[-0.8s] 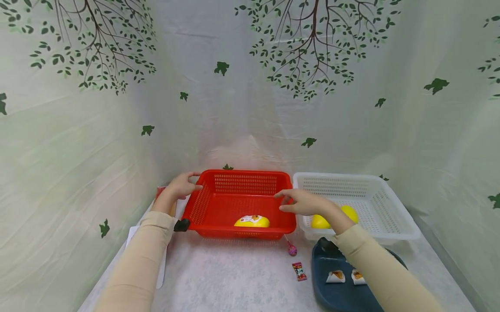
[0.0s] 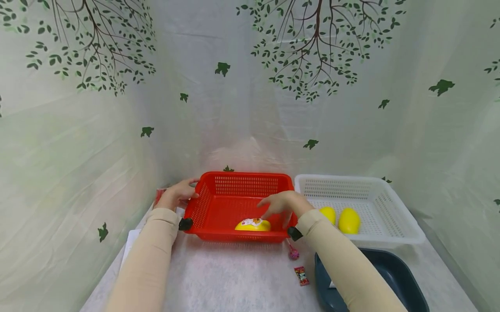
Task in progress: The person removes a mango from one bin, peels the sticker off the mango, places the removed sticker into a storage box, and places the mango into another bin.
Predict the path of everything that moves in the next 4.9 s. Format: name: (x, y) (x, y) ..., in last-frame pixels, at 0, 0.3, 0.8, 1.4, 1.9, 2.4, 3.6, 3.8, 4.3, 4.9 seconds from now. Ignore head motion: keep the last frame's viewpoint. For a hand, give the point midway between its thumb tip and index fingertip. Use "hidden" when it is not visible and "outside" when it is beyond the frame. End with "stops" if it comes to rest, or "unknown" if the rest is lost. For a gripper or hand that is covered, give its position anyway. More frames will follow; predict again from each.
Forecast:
yellow mango: (253, 226) (253, 226) (253, 226) (240, 220) (238, 218) (243, 218) (266, 205) (267, 206) (269, 215) (270, 234)
white printed fruit sticker: (252, 222) (252, 222) (252, 222) (235, 217) (232, 219) (237, 219) (260, 204) (262, 205) (265, 214) (266, 232)
left hand: (193, 187) (193, 187) (192, 186) (193, 186) (193, 187) (193, 187) (193, 188) (192, 189) (191, 192) (192, 201)
right hand: (252, 214) (253, 214) (243, 217) (233, 207) (227, 210) (230, 210) (254, 196) (256, 196) (259, 204) (262, 220)

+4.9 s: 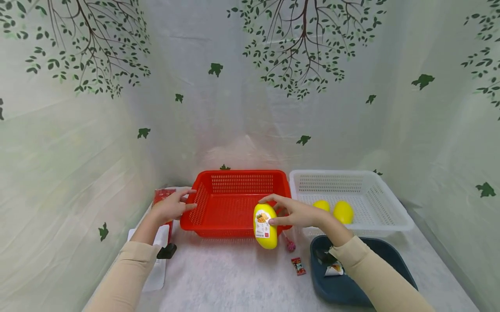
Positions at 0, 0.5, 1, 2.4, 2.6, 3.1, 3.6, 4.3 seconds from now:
yellow mango: (266, 226) (265, 240) (261, 252) (269, 276) (269, 277) (270, 277) (266, 276) (252, 276)
white printed fruit sticker: (262, 224) (261, 239) (259, 250) (269, 273) (270, 273) (271, 274) (267, 275) (254, 275)
left hand: (189, 199) (185, 211) (187, 208) (249, 269) (253, 267) (258, 268) (257, 268) (247, 268)
right hand: (257, 214) (257, 228) (254, 237) (263, 263) (263, 264) (264, 265) (260, 266) (249, 267)

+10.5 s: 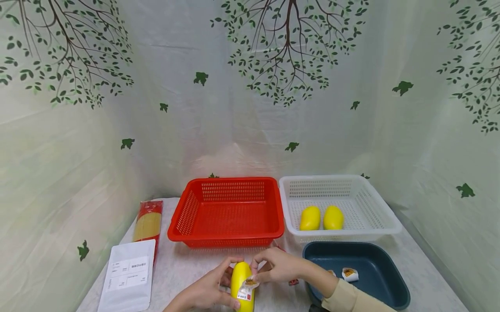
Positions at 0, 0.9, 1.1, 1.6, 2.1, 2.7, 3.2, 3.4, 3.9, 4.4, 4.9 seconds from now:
white printed fruit sticker: (247, 289) (250, 287) (251, 287) (263, 279) (298, 257) (335, 268) (341, 281) (343, 283) stops
right hand: (247, 278) (250, 278) (252, 277) (259, 275) (293, 257) (330, 265) (336, 276) (337, 277) (341, 281) (337, 280) (335, 277)

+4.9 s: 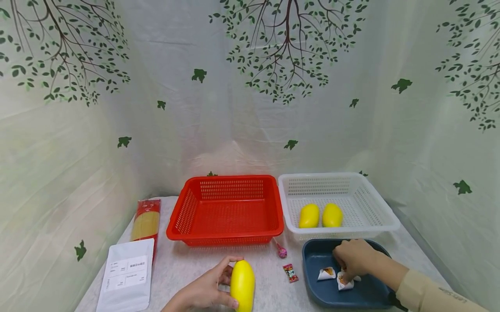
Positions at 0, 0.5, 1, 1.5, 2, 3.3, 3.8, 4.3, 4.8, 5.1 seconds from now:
yellow mango: (242, 286) (243, 286) (241, 278) (238, 262) (238, 253) (253, 219) (268, 205) (289, 196) (295, 193) (293, 192)
left hand: (234, 280) (235, 279) (233, 268) (231, 253) (230, 244) (246, 213) (261, 199) (283, 189) (288, 187) (286, 186)
right hand: (335, 274) (333, 265) (340, 230) (350, 207) (370, 200) (383, 206) stops

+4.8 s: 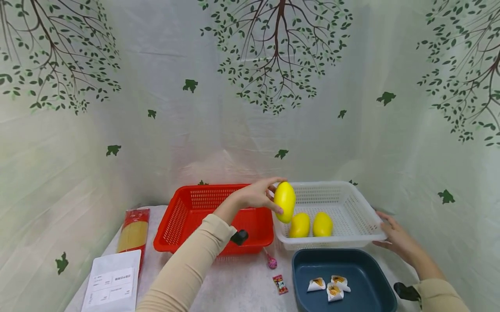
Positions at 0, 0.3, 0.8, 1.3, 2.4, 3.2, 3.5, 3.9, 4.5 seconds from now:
yellow mango: (285, 202) (282, 201) (290, 199) (302, 198) (329, 202) (347, 219) (344, 221) (342, 225) (337, 225)
left hand: (278, 195) (276, 194) (285, 193) (297, 191) (325, 197) (344, 214) (340, 220) (340, 220) (345, 209)

